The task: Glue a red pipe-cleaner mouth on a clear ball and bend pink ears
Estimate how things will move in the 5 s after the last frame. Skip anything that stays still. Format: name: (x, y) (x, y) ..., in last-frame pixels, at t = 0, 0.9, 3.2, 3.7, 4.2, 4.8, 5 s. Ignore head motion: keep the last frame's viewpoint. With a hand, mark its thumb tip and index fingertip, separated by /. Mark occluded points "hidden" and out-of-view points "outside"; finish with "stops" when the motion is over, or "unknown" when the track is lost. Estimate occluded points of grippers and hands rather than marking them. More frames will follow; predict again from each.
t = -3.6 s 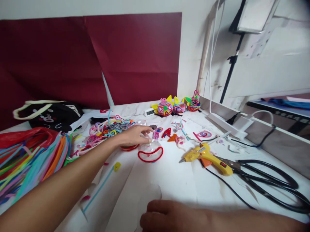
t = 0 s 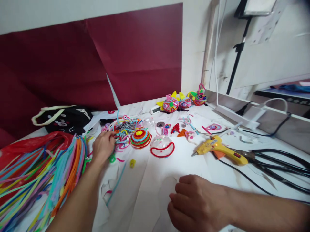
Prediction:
pink pipe cleaner: hidden hidden (117, 108) (102, 104) (104, 115) (106, 130) (113, 132)
bent light blue pipe cleaner: hidden hidden hidden (110, 116) (115, 122) (120, 131) (123, 132)
left hand: (113, 137)/(116, 135) (107, 126)/(103, 127) (116, 106)/(113, 105) (99, 99)/(96, 99) unknown
right hand: (171, 216)/(178, 215) (169, 214)/(176, 215) (165, 198)/(180, 199) (168, 203)/(174, 204) (171, 200)/(174, 205) (172, 201)/(171, 206) (173, 197)/(165, 201)

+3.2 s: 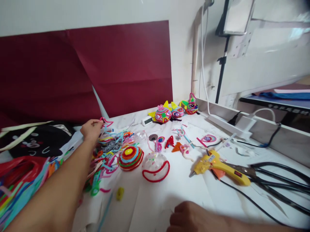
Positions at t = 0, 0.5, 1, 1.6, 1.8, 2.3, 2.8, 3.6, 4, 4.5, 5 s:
pink pipe cleaner: (105, 122) (85, 121) (86, 134) (89, 153) (96, 156) (101, 173) (109, 189) (108, 190) (106, 195) (99, 203) (54, 196)
bent light blue pipe cleaner: hidden (96, 133) (101, 140) (108, 149) (110, 151) (110, 161) (121, 171) (119, 177) (123, 178) (118, 198) (94, 193)
left hand: (103, 121)/(100, 120) (81, 115)/(78, 115) unknown
right hand: outside outside outside outside outside (139, 210)/(135, 193) (121, 201)/(120, 197) (125, 198)/(124, 205) (120, 199)/(121, 205) (101, 214)/(110, 193) (86, 218)/(93, 219)

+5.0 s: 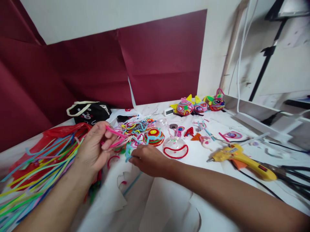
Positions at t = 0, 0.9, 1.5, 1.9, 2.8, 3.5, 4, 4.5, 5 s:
pink pipe cleaner: (118, 137) (172, 149) (184, 152) (181, 155) (182, 160) (179, 157) (182, 159) (181, 157) (183, 162)
bent light blue pipe cleaner: (129, 151) (129, 158) stops
left hand: (111, 123)/(109, 131) (168, 145)/(168, 138) (179, 148)/(181, 153) (175, 149)/(175, 159) (178, 161)/(180, 159) (181, 163)/(176, 163) (178, 155)/(176, 162) (179, 157)/(175, 165) (184, 164)/(182, 165)
right hand: (128, 161)/(131, 164) (174, 146)/(175, 153) (187, 151)/(188, 153) (186, 156)/(187, 156) (186, 157)/(187, 161) (179, 169)/(183, 169) (179, 171)/(180, 172) (181, 165)/(187, 171) (183, 174)/(189, 180)

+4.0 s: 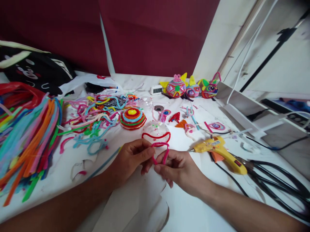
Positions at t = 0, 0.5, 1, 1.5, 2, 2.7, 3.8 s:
pink pipe cleaner: (160, 153) (160, 151) (161, 155) (158, 168) (159, 168) (157, 162) (161, 175)
left hand: (157, 149)/(152, 156) (157, 150)/(150, 158) (162, 159)/(159, 157) (157, 157)/(162, 157) (157, 158)/(161, 160) (153, 151)/(155, 153) (155, 165)/(157, 168)
right hand: (154, 170)/(155, 168) (157, 162)/(163, 166) (158, 174)/(164, 178) (159, 172)/(164, 183) (161, 162)/(163, 175) (160, 162)/(161, 168) (159, 171)/(160, 176)

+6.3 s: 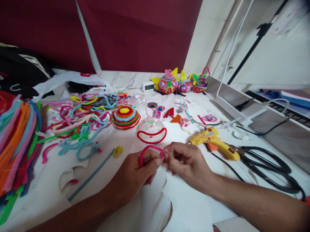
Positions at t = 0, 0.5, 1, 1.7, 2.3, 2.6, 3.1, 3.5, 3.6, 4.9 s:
pink pipe cleaner: (151, 155) (150, 153) (154, 167) (158, 169) (156, 172) (157, 176) (157, 175) (149, 165) (147, 164) (158, 176)
left hand: (162, 161)/(157, 173) (164, 159)/(158, 172) (159, 161)/(159, 160) (158, 159)/(157, 167) (154, 155)/(154, 161) (158, 158)/(157, 164) (157, 160)/(157, 166) (149, 153)/(149, 158) (149, 150)/(148, 156) (158, 165)/(154, 175)
right hand: (166, 159)/(165, 164) (162, 154)/(162, 157) (166, 163)/(168, 168) (164, 165)/(167, 166) (162, 160)/(162, 161) (163, 164)/(163, 167) (165, 167)/(162, 169) (164, 157)/(168, 160) (165, 156)/(168, 159) (165, 166)/(162, 173)

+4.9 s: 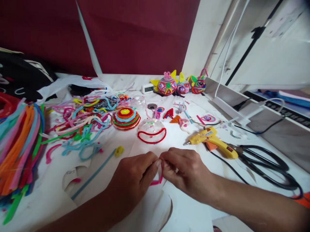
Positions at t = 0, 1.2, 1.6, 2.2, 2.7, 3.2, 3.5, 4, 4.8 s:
pink pipe cleaner: (158, 174) (157, 177) (157, 179) (159, 177) (161, 178) (159, 170) (162, 171) (162, 174) (160, 167)
left hand: (158, 163)/(155, 173) (157, 157)/(154, 169) (160, 161)/(158, 172) (160, 167)/(160, 174) (160, 168)/(161, 173) (156, 155)/(157, 161) (153, 160)/(158, 160) (153, 161)/(156, 161) (159, 149)/(157, 162)
right hand: (165, 164)/(162, 171) (161, 161)/(160, 166) (168, 166)/(165, 172) (170, 166)/(168, 172) (171, 158)/(170, 160) (159, 161)/(164, 166) (159, 164)/(164, 169) (160, 161)/(161, 166) (162, 153)/(161, 156)

